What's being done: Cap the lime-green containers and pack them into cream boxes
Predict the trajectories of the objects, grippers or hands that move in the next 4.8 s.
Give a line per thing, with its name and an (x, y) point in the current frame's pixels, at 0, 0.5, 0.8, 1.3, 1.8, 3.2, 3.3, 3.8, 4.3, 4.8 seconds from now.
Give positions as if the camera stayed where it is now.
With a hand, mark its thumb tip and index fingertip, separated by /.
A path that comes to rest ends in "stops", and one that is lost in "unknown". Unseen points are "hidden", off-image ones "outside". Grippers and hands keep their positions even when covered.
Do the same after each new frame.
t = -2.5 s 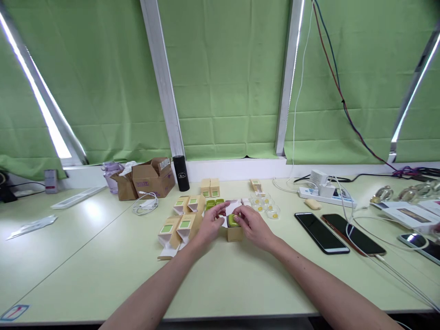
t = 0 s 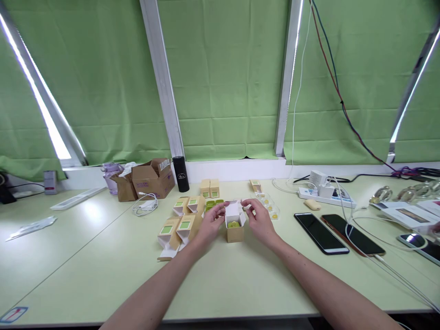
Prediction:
left hand: (227, 218)/(230, 204) (233, 218)/(230, 205) (233, 218)/(231, 206) (232, 219)/(230, 206) (232, 219)/(230, 205) (230, 219)/(228, 214) (231, 219)/(229, 215) (232, 219)/(229, 219) (230, 219)/(229, 219) (230, 214)/(231, 215)
right hand: (248, 211)/(242, 207) (247, 213)/(242, 204) (247, 215)/(242, 204) (243, 215)/(241, 205) (239, 217)/(239, 207) (239, 218)/(238, 207) (239, 218)/(238, 207) (243, 219)/(239, 208) (242, 222)/(239, 218) (242, 224)/(240, 223)

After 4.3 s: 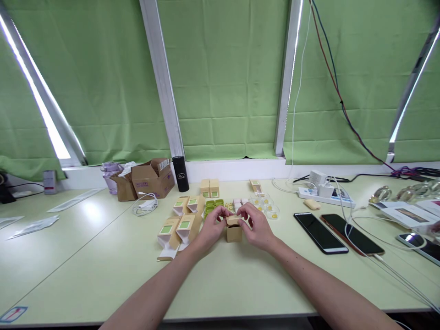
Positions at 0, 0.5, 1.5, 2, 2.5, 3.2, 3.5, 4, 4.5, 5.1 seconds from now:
left hand: (230, 219)/(229, 218) (229, 214)/(231, 215) (231, 219)/(231, 216) (231, 220)/(232, 216) (231, 222)/(232, 216) (227, 216)/(228, 210) (225, 216)/(227, 209) (225, 213)/(226, 211) (223, 213)/(224, 212) (236, 229)/(240, 212)
right hand: (241, 222)/(238, 218) (242, 224)/(240, 223) (242, 226)/(241, 227) (243, 226)/(242, 228) (244, 229)/(241, 228) (242, 227)/(238, 220) (247, 226)/(240, 218) (248, 218)/(242, 213) (251, 223)/(244, 217) (249, 231)/(246, 228)

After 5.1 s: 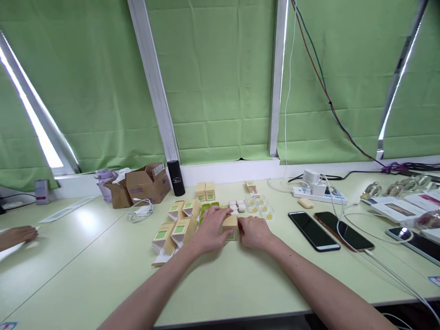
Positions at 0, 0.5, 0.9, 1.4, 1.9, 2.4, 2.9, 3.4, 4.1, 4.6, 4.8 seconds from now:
cream cardboard box with green label: (231, 227) (225, 197) (224, 189) (222, 195) (219, 190) stops
left hand: (231, 232)/(234, 214) (224, 201)/(228, 188) (223, 190)/(226, 181) (220, 196)/(226, 188) (230, 205)/(230, 193) (232, 194)/(229, 191) (233, 193)/(229, 188) unknown
right hand: (244, 233)/(241, 230) (244, 232)/(243, 231) (241, 232)/(242, 231) (240, 233)/(242, 230) (239, 234)/(240, 229) (239, 234)/(241, 231) (239, 234)/(241, 231) (239, 234)/(240, 231) (238, 231)/(238, 231) (233, 234)/(235, 228) (232, 235)/(233, 228)

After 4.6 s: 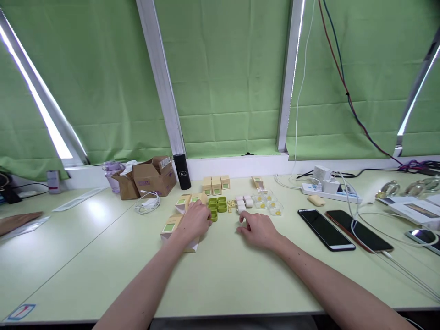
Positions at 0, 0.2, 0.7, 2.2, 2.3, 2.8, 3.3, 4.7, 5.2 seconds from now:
lime-green container: (214, 216) (215, 218) (229, 222) (235, 214) (235, 214) (236, 213) (235, 210) (237, 212) (237, 214)
left hand: (208, 221)/(209, 224) (209, 221)/(211, 227) (226, 224)/(225, 231) (230, 221)/(233, 208) (230, 221)/(233, 208) (231, 219)/(232, 209) (231, 213)/(231, 208) (230, 215)/(233, 217) (231, 219)/(230, 212)
right hand: (241, 229)/(242, 224) (240, 230)/(241, 223) (242, 230)/(239, 220) (242, 221)/(243, 200) (242, 221)/(242, 201) (241, 221)/(240, 204) (243, 219)/(238, 204) (241, 221)/(240, 208) (240, 219)/(238, 211)

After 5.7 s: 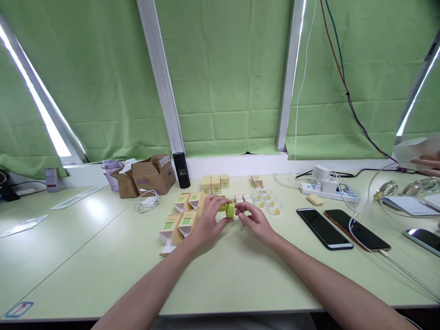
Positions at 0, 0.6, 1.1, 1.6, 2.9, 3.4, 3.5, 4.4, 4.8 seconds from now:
lime-green container: (230, 211) (221, 203) (221, 203) (223, 200) (234, 212) (234, 213) stops
small yellow ring piece: hidden (228, 208) (230, 209) (234, 217) (244, 210) (236, 212) hidden hidden hidden
left hand: (231, 218)/(232, 204) (224, 210)/(218, 197) (223, 210)/(218, 197) (225, 207)/(220, 194) (235, 219)/(231, 205) (236, 221)/(234, 207) (237, 221)/(235, 208) (236, 224)/(238, 210) (237, 224)/(238, 210)
right hand: (239, 214)/(235, 209) (236, 226)/(229, 219) (235, 223)/(229, 219) (236, 217)/(232, 216) (241, 210)/(243, 207) (243, 212)/(237, 211) (243, 212)/(237, 212) (242, 214)/(239, 218) (241, 214)/(238, 220)

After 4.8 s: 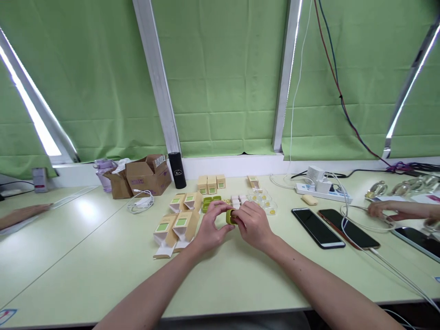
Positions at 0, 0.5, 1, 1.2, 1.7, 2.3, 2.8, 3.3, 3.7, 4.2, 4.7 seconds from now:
left hand: (232, 225)/(233, 211) (230, 220)/(229, 205) (232, 220)/(229, 204) (226, 213)/(227, 206) (227, 214)/(228, 215) stops
right hand: (237, 215)/(234, 220) (239, 217)/(231, 210) (238, 220)/(229, 203) (239, 219)/(232, 204) (238, 220)/(233, 207) stops

